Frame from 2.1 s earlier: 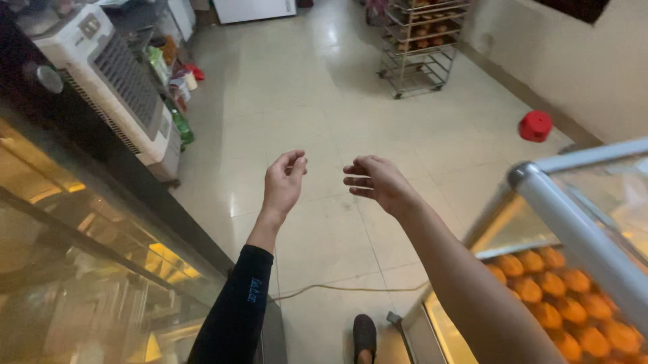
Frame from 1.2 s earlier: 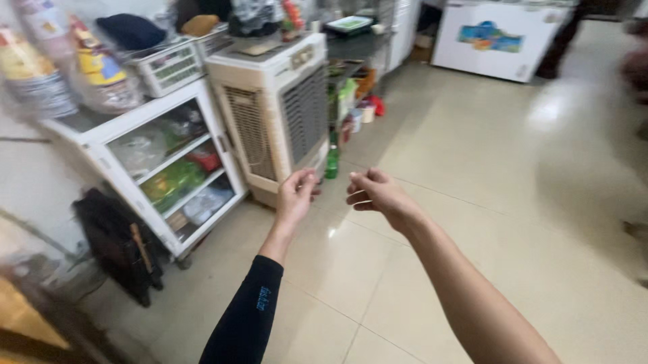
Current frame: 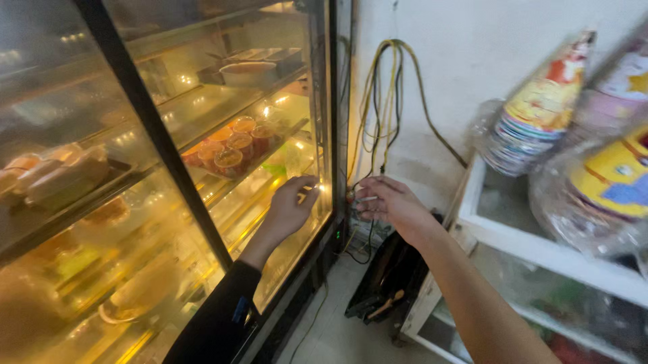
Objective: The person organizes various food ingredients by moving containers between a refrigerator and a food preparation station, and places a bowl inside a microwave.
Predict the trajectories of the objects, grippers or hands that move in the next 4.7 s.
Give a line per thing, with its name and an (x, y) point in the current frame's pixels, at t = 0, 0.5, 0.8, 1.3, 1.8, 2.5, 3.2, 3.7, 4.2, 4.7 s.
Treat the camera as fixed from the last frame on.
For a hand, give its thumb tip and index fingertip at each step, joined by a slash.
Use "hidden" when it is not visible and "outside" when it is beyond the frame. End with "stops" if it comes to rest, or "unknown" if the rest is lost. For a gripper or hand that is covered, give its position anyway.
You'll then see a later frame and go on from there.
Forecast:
sliding glass refrigerator door: (243, 131) (243, 131) (210, 80) (206, 79) (164, 99) (69, 89) (69, 89) (69, 89) (69, 89) (94, 120)
green plastic tray: (253, 81) (253, 81) (253, 81) (253, 81) (253, 81) (241, 60) (236, 73) (235, 79) (239, 82) (287, 99)
oval bowl of red sausage strips: (248, 73) (248, 73) (248, 73) (248, 73) (248, 73) (248, 73) (220, 63) (216, 70) (220, 71) (273, 89)
metal tub of white paste with spoon: hidden (231, 30) (231, 30) (231, 30) (231, 30) (231, 30) (225, 36) (219, 39) (222, 36) (271, 48)
metal tub of red sauce with brush: hidden hidden hidden hidden hidden (223, 20) (211, 30) (203, 31) (205, 28) (252, 37)
square metal tub of sliced meat: hidden (196, 48) (196, 48) (196, 48) (196, 48) (196, 48) (188, 54) (181, 58) (179, 55) (226, 63)
metal tub of quail eggs: hidden (247, 33) (247, 33) (247, 33) (247, 33) (247, 33) (241, 41) (238, 45) (243, 43) (295, 58)
metal tub of pickled carrot and radish: hidden (265, 37) (265, 37) (265, 37) (265, 37) (265, 37) (261, 51) (261, 54) (269, 54) (324, 72)
left hand: (316, 191)/(316, 183) (330, 107)/(330, 96) (317, 88)/(316, 84) (320, 87)/(319, 82) (279, 112)/(275, 112) (257, 78)/(255, 74) (242, 84)/(244, 89) (246, 92)/(245, 95) (212, 57)/(198, 47) (187, 90)/(175, 69)
right hand: (372, 183)/(363, 186) (363, 101)/(355, 106) (367, 84)/(359, 91) (353, 77)/(345, 83) (314, 77)/(307, 82) (293, 78)/(287, 82) (269, 84)/(264, 87) (254, 82)/(247, 82) (261, 78)/(251, 72) (315, 98)/(308, 93)

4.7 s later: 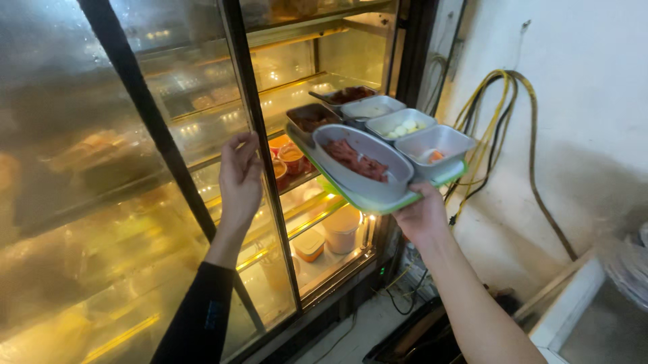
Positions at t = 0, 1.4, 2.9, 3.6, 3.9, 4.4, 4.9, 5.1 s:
sliding glass refrigerator door: (152, 182) (292, 151) (314, 232) (314, 232) hidden hidden hidden hidden
green plastic tray: (377, 164) (491, 282) outside outside outside outside outside outside
oval bowl of red sausage strips: (361, 162) (489, 298) outside outside outside outside outside outside
metal tub of white paste with spoon: (372, 109) (507, 218) outside hidden hidden outside outside outside
metal tub of red sauce with brush: (349, 97) (477, 187) outside hidden hidden outside outside outside
square metal tub of sliced meat: (312, 120) (433, 213) outside hidden hidden outside outside outside
metal tub of quail eggs: (400, 125) (547, 260) (258, 362) outside outside outside outside outside
metal tub of pickled carrot and radish: (434, 149) (596, 316) (317, 352) outside outside outside outside outside
left hand: (254, 161)/(247, 136) (407, 138)/(419, 102) outside unknown
right hand: (413, 185)/(405, 171) (564, 358)/(546, 331) outside outside outside outside outside outside

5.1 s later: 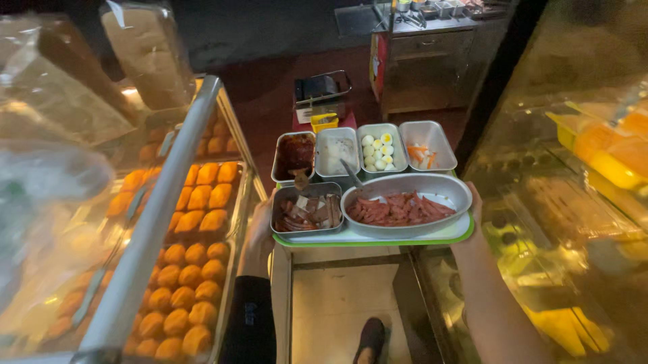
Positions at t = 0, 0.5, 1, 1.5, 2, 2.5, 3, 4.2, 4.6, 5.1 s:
green plastic tray: (371, 192) (366, 90) (399, 17) (471, 3) outside outside outside outside stops
oval bowl of red sausage strips: (405, 204) (391, 99) (415, 35) (487, 26) outside outside outside outside outside outside
metal tub of white paste with spoon: (337, 153) (346, 67) outside outside outside outside outside outside stops
metal tub of red sauce with brush: (295, 157) (314, 67) outside outside outside outside outside outside stops
square metal tub of sliced meat: (307, 210) (320, 104) (364, 21) (437, 0) outside outside outside outside stops
metal tub of quail eggs: (381, 150) (377, 36) outside outside outside outside outside outside stops
metal tub of pickled carrot and radish: (427, 147) (415, 68) (448, 14) (523, 1) outside outside outside outside stops
left hand: (275, 188)/(286, 199) (294, 123)/(300, 124) (349, 59)/(354, 67) (419, 40)/(422, 52) (454, 12)/(458, 22) outside (436, 35)/(437, 39) (438, 29)/(436, 34) (439, 26)/(434, 31) (440, 21)/(432, 25)
right hand: (467, 178)/(440, 176) (447, 122)/(428, 124) (463, 75)/(452, 77) (533, 68)/(524, 72) (562, 46)/(549, 53) (548, 15)/(539, 24) (522, 32)/(516, 41) (517, 19)/(519, 25) (522, 16)/(527, 21) outside

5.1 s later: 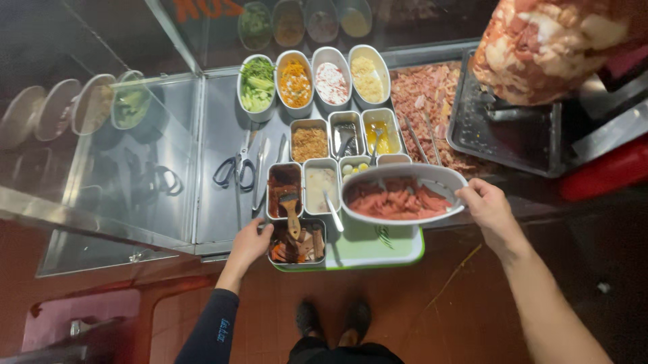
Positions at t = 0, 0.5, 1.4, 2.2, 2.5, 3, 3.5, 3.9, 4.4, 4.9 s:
oval bowl of red sausage strips: (403, 196) (334, 114) (194, 107) (174, 36) stops
metal tub of white paste with spoon: (322, 187) (322, 187) (322, 187) (322, 187) (322, 187) (296, 148) (302, 157) (311, 155) (299, 144) (252, 138)
square metal tub of sliced meat: (298, 243) (298, 243) (298, 243) (298, 243) (298, 243) (272, 198) (247, 210) (276, 206) (280, 211) (224, 201)
left hand: (270, 225)/(261, 220) (287, 165)/(280, 157) (203, 149)/(198, 151) (221, 142)/(213, 131) (237, 182)/(234, 180) (251, 207)/(249, 207) (228, 218)/(224, 222) (256, 218)/(252, 220) (260, 220)/(259, 220) (224, 186)/(222, 179)
right hand: (457, 189)/(459, 196) (370, 156)/(372, 146) (274, 132)/(272, 134) (320, 138)/(314, 145) (336, 175)/(334, 186) (315, 178)/(310, 184) (319, 182)/(317, 184) (326, 180)/(324, 180) (319, 171)/(318, 178) (299, 160)/(303, 168)

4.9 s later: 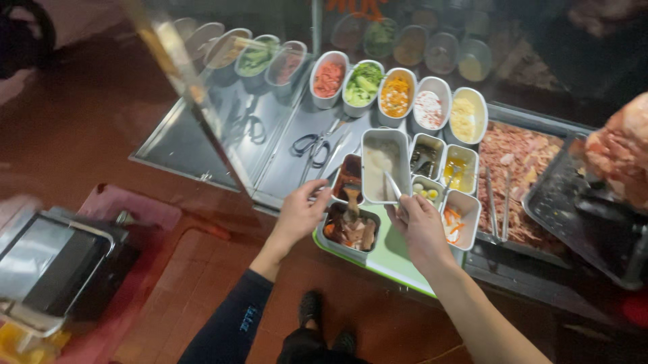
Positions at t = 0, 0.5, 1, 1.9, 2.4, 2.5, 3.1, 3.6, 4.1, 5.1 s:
metal tub of white paste with spoon: (385, 166) (169, 196) (27, 217) (63, 201) outside stops
metal tongs: (326, 157) (326, 157) (326, 157) (326, 157) (326, 157) (326, 157) (326, 157) (326, 157) (272, 93) (276, 91)
left hand: (328, 191)/(325, 182) (192, 211)/(202, 207) (56, 239)/(72, 237) (73, 215)/(84, 218) (27, 148)/(5, 141) (54, 128)/(24, 111) (234, 113)/(238, 103) (267, 126)/(263, 109) (263, 122)/(267, 108) (271, 122)/(267, 115)
right hand: (403, 196)/(404, 205) (256, 196)/(252, 204) (108, 212)/(116, 218) (99, 196)/(115, 197) (52, 149)/(55, 167) (44, 132)/(42, 146) (309, 116)/(302, 122) (340, 118)/(336, 121) (328, 97)/(323, 103) (327, 94)/(322, 99)

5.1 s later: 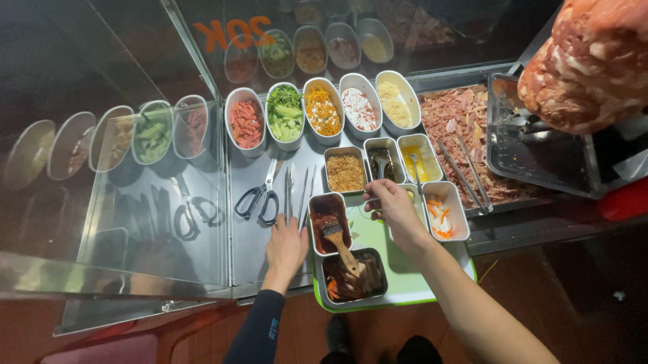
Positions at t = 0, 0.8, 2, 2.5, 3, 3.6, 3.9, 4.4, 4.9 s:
green plastic tray: (390, 248) (390, 248) (390, 248) (390, 248) (390, 248) (390, 248) (390, 248) (390, 248) (360, 222)
metal tub of red sauce with brush: (330, 223) (330, 223) (330, 223) (330, 223) (319, 208) (307, 157) (308, 160) (290, 136) (290, 136)
metal tongs: (296, 197) (266, 174) outside hidden hidden hidden hidden hidden hidden
left hand: (306, 232)/(295, 225) (288, 257)/(273, 254) unknown
right hand: (374, 185)/(369, 192) (348, 113)/(337, 125) (366, 8)/(348, 36) (355, 163)/(351, 171) (340, 199)/(335, 206) (330, 159)/(327, 167) (329, 158)/(326, 168) (350, 134)/(345, 142) (447, 208)/(442, 220)

